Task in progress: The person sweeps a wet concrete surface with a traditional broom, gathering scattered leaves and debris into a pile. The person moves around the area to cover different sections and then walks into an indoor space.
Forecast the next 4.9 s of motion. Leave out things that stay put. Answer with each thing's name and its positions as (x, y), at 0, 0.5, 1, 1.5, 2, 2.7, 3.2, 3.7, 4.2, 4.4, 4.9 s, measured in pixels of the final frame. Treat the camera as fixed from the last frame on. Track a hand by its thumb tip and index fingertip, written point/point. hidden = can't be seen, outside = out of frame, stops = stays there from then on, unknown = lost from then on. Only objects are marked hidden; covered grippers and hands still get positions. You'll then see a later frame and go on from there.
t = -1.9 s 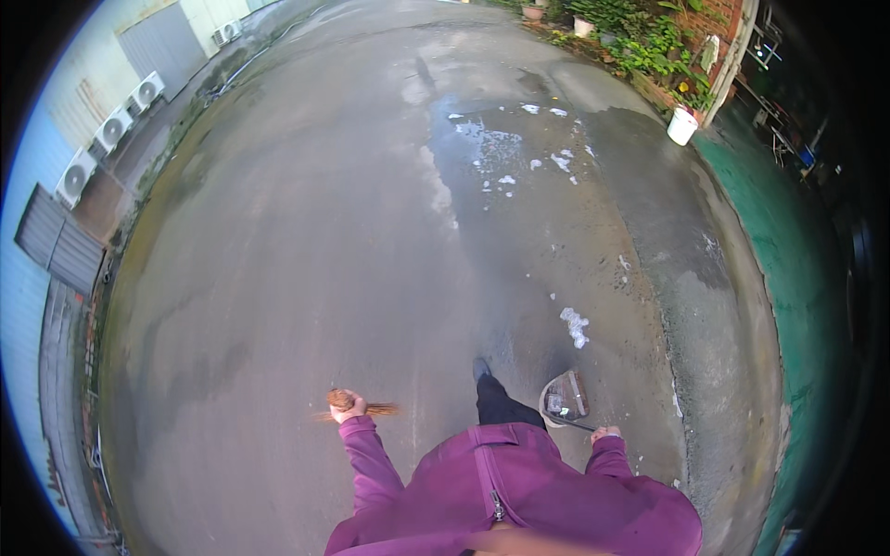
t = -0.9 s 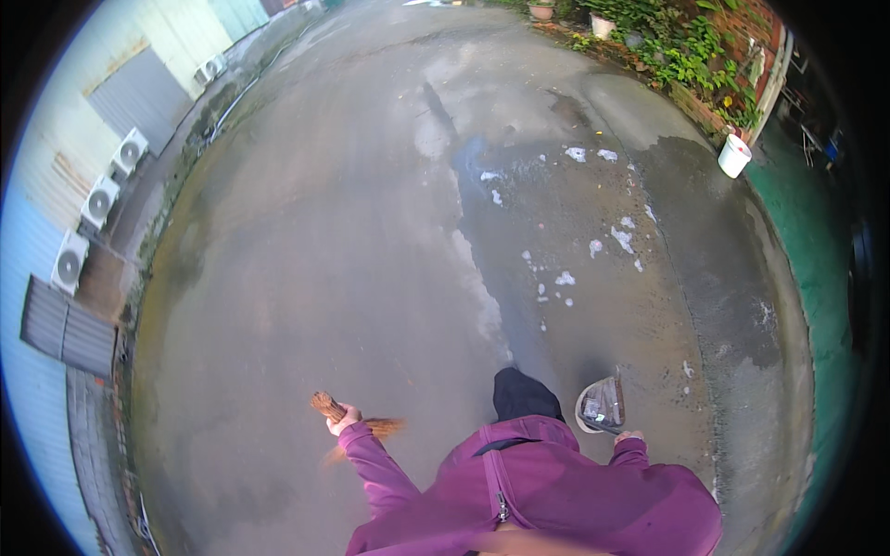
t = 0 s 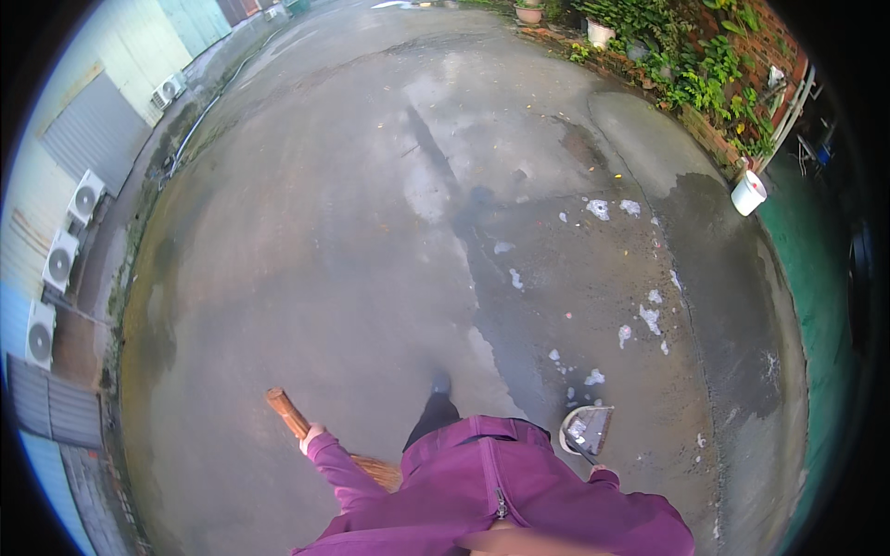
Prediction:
brown stick broom: (325, 446) (364, 226) (527, 206) (580, 323) (504, 179) (566, 276) (538, 179) (616, 288) (577, 198) (606, 188) (673, 283)
long-handled dustpan: (585, 431) (542, 434) (490, 432) (486, 422) stops
left hand: (314, 425)/(316, 433) (362, 222)/(364, 222) (510, 203)/(514, 217) (567, 322)/(562, 321) (494, 178)/(494, 184) (543, 290)/(538, 289) (530, 210)/(527, 208) (487, 186)/(489, 192) (439, 193)/(445, 196) (515, 155)/(517, 161) (475, 188)/(476, 192)
right hand: (598, 480)/(602, 479) (539, 466)/(537, 462) (487, 448)/(486, 442) (458, 463)/(458, 440) (509, 323)/(502, 325) (522, 257)/(521, 255) (515, 195)/(515, 200) (590, 280)/(590, 281) (547, 208)/(549, 217) (595, 217)/(592, 223) (655, 277)/(652, 276)

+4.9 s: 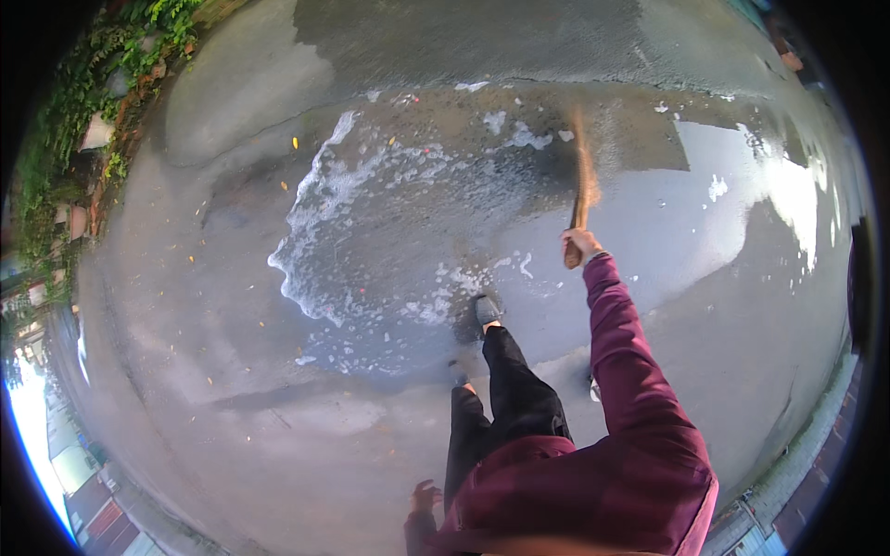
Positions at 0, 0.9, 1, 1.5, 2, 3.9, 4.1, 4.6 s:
brown stick broom: (581, 202) (539, 146) (544, 130) (336, 205) (474, 98) (345, 119) (364, 97) (270, 196)
left hand: (432, 486)/(430, 477) (424, 401)/(402, 394) (406, 399)/(386, 392) (367, 383)/(359, 377) (371, 360)/(369, 353) (366, 333)/(358, 330) (349, 333)/(346, 328) (301, 269)/(311, 264)
right hand: (564, 232)/(564, 239) (556, 232)/(558, 231) (544, 181)/(546, 185) (371, 267)/(380, 267) (495, 188)/(500, 186) (401, 173)/(404, 173) (392, 151)/(395, 153) (309, 219)/(314, 218)

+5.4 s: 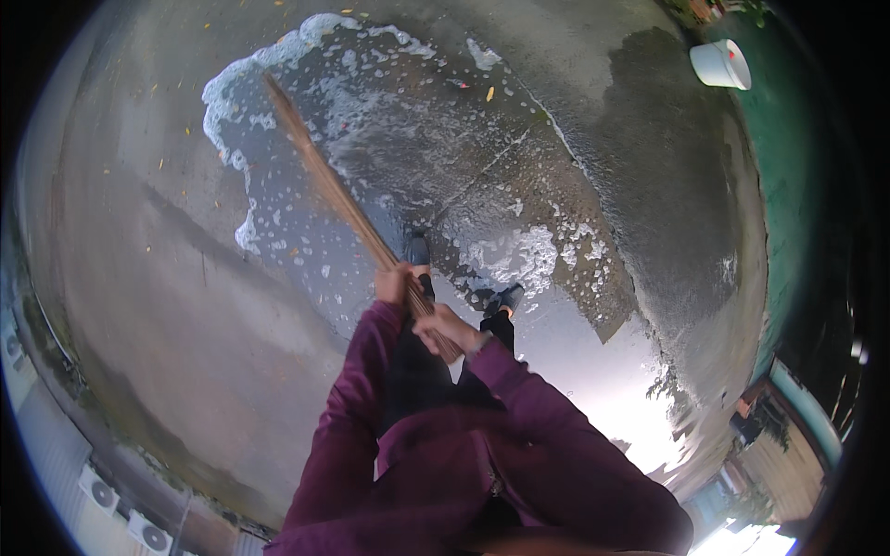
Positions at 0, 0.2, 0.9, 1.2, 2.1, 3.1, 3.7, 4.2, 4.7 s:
brown stick broom: (355, 215) (495, 219) (397, 115) (580, 147) (639, 115) outside (693, 42) outside outside
left hand: (413, 268)/(413, 272) (508, 298)/(503, 302) (449, 156)/(447, 160) (589, 218)/(584, 218) (599, 188)/(594, 191) (488, 13)/(485, 21) (401, 7)/(398, 9) outside outside
right hand: (417, 329)/(421, 325) (473, 347)/(475, 345) (461, 191)/(467, 195) (571, 246)/(572, 248) (621, 199)/(620, 204) outside (687, 47)/(685, 48) outside outside

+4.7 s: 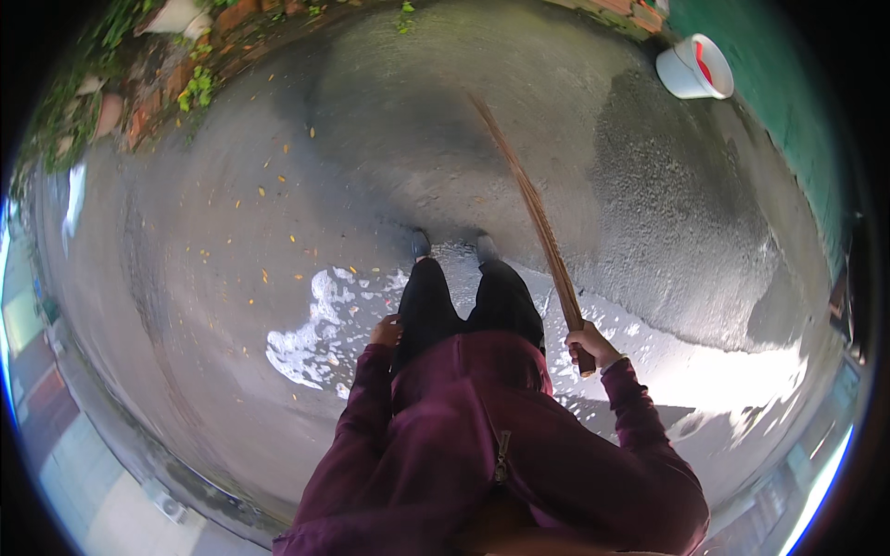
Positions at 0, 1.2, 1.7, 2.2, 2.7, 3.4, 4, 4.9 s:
brown stick broom: (545, 234) (522, 68) (289, 142) (273, 123) (228, 194) (282, 317) (269, 260) (439, 313)
left hand: (400, 325)/(401, 314) (333, 263)/(334, 254) (315, 203)/(335, 203) (311, 133)/(315, 137) (257, 171)/(262, 182) (279, 259)/(289, 266) (258, 225)/(279, 230) (406, 298)/(406, 293)
right hand: (563, 337)/(567, 335) (530, 83)/(530, 87) (324, 175)/(327, 174) (284, 170)/(287, 170) (243, 196)/(245, 195) (279, 252)/(281, 251) (254, 229)/(248, 226) (200, 238)/(204, 240)

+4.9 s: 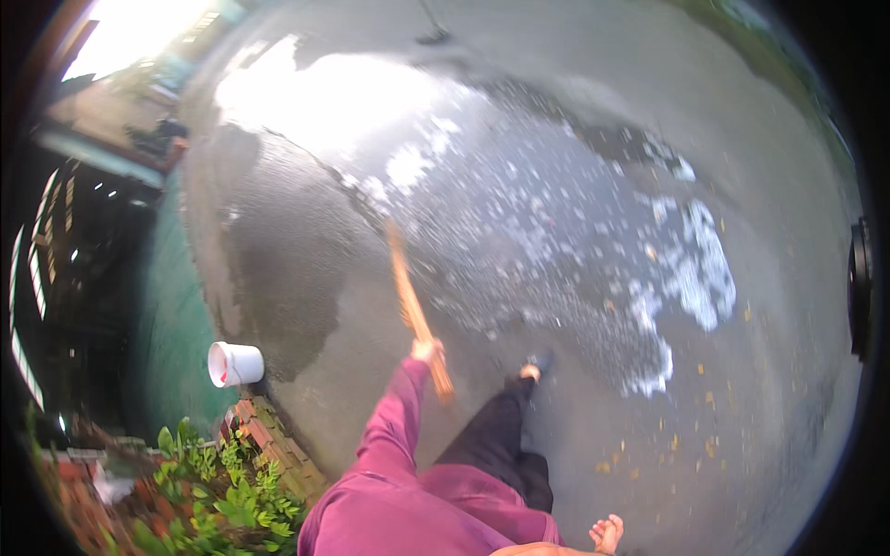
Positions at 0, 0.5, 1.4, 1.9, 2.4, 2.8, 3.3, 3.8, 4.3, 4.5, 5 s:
brown stick broom: (414, 313) (601, 364) (543, 258) (715, 313) (543, 191) (575, 182) (734, 226) (574, 134) (474, 112) (535, 126) (597, 82)
left hand: (440, 339)/(439, 342) (595, 407)/(585, 376) (557, 302)/(547, 294) (685, 347)/(682, 343) (557, 239)/(551, 239) (597, 216)/(588, 221) (702, 231)/(706, 240) (597, 163)/(573, 159) (502, 127)/(497, 128) (555, 150)/(535, 145) (577, 95)/(581, 103)
right hand: (604, 520)/(610, 511) (599, 507)/(601, 498) (691, 458)/(692, 449) (689, 466)/(690, 455) (711, 427)/(711, 421) (709, 389)/(705, 386) (714, 366)/(711, 362) (735, 260)/(731, 259) (711, 189)/(708, 190) (679, 119)/(676, 122) (706, 177)/(703, 179)

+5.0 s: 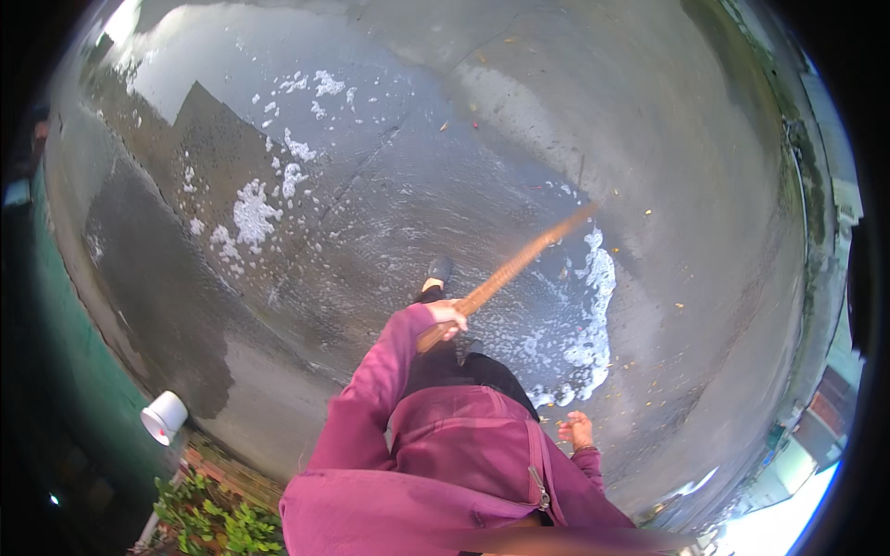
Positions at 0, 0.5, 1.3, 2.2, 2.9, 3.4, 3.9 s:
brown stick broom: (508, 272) (371, 195) (525, 227) (618, 326) (449, 176) (539, 142) (573, 135)
left hand: (463, 329)/(468, 312) (391, 244)/(369, 224) (475, 290)/(478, 255) (598, 349)/(596, 341) (461, 240)/(455, 239) (546, 189)/(529, 170) (540, 178)/(540, 164)
right hand: (569, 420)/(569, 412) (559, 388)/(557, 377) (568, 399)/(567, 390) (581, 428)/(581, 420) (618, 363)/(618, 355) (621, 356)/(618, 350) (627, 291)/(623, 282)

